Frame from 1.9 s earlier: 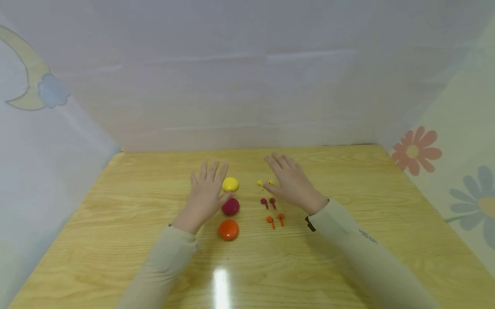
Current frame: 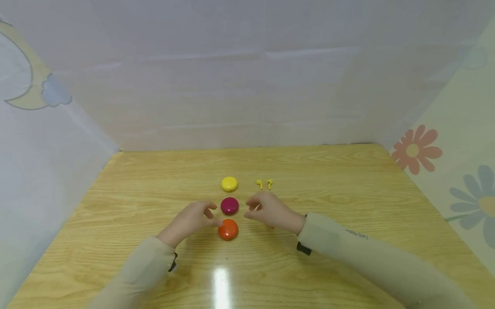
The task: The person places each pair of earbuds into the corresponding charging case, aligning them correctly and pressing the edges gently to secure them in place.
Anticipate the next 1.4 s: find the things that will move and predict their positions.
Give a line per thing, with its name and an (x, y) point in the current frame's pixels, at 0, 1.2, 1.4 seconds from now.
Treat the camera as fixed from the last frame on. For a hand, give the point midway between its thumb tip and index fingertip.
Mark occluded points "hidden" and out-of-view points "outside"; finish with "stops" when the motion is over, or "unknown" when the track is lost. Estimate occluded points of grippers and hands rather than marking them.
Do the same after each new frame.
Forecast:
left hand: (224, 218) (222, 231) (223, 231)
right hand: (250, 210) (245, 226) (243, 227)

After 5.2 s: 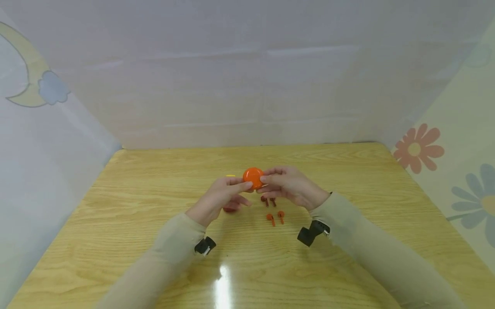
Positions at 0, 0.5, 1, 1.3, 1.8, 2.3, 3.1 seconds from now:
orange charging case: (253, 179) (258, 173) (258, 173) (257, 173) (259, 169) (258, 167) (258, 165)
left hand: (257, 185) (262, 179) (261, 179) (262, 179) (264, 176) (262, 171) (261, 168)
right hand: (266, 179) (268, 171) (267, 168) (266, 168) (268, 165) stops

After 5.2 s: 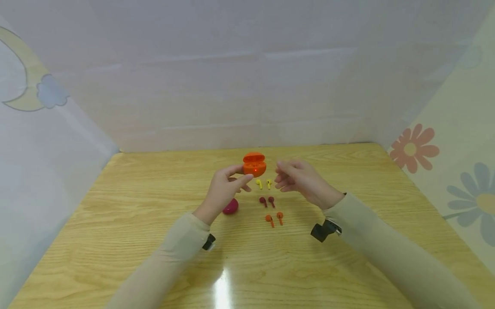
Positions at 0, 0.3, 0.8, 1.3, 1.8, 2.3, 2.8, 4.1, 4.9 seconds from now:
orange earbud: (269, 220) (269, 220) (269, 220) (269, 220) (269, 220) (267, 217) (267, 217) (268, 177) (259, 167)
right hand: (281, 170) (282, 186) (279, 203) (277, 218) (276, 228) (274, 229) (274, 227) (274, 188) (264, 176)

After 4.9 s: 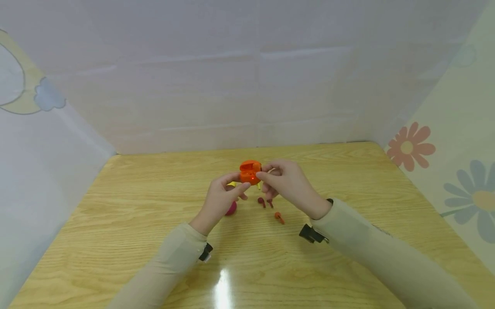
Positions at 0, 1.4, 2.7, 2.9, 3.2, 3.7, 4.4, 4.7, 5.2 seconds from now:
orange earbud: (257, 167) (250, 170) (248, 172) (247, 172) (244, 172) stops
right hand: (262, 177) (257, 177) (258, 178) (261, 177) (272, 180) (282, 191) (287, 207) (287, 211) (289, 218)

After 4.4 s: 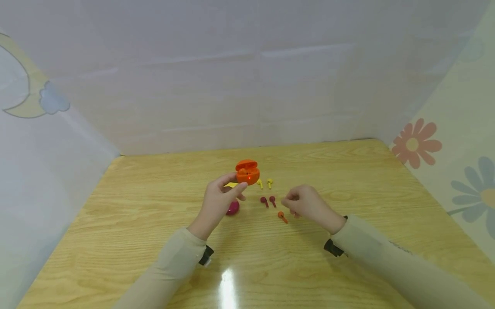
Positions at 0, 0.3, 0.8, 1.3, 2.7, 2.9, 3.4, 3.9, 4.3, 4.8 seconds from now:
orange earbud: (282, 216) (282, 216) (282, 216) (281, 215) (283, 188) (281, 181) (277, 173) (274, 168) (269, 164) (265, 161)
left hand: (251, 180) (251, 180) (251, 181) (251, 181) (249, 178) (250, 178) (252, 178) (255, 179) (259, 181) (262, 181)
right hand: (289, 206) (289, 210) (291, 218) (291, 223) (288, 198) (286, 191) (280, 183) (276, 177) (270, 173) (266, 170)

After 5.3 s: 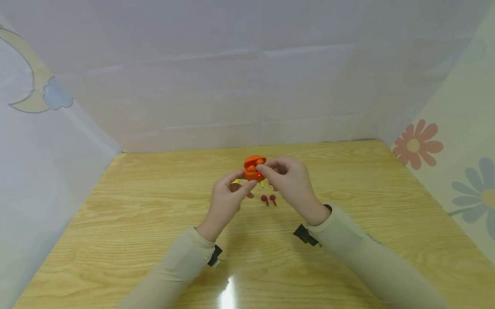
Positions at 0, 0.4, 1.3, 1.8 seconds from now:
right hand: (265, 170) (271, 163) (267, 160) (267, 160)

